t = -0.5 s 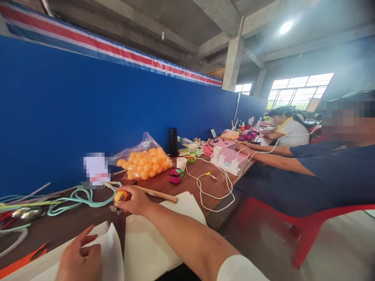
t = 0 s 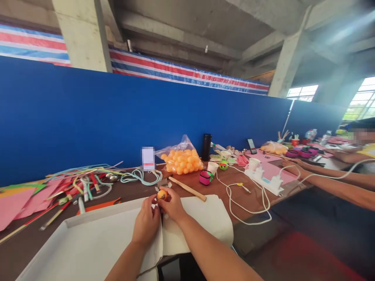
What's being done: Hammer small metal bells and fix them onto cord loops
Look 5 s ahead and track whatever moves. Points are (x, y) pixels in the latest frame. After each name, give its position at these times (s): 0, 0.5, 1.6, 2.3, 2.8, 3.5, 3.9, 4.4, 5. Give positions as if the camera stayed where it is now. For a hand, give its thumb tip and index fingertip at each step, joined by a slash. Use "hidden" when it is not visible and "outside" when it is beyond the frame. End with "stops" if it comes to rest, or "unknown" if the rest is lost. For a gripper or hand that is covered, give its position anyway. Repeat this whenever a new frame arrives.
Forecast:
orange ball with small metal bell: (162, 195) (160, 197) (154, 198) (151, 198) stops
wooden-handled hammer: (186, 187) (186, 187) (181, 184) (178, 179) (173, 202) (171, 207) (172, 208) (170, 211) (169, 212)
left hand: (156, 207)/(156, 196) (157, 207)/(157, 194) (156, 203)/(153, 195) (152, 202)/(149, 194) stops
right hand: (158, 202)/(159, 189) (158, 202)/(159, 190) (183, 185)/(185, 181) (185, 193)/(184, 196) (183, 217)/(180, 204) (183, 222)/(180, 209) (183, 224)/(179, 211) (183, 229)/(179, 214) (182, 229)/(178, 214)

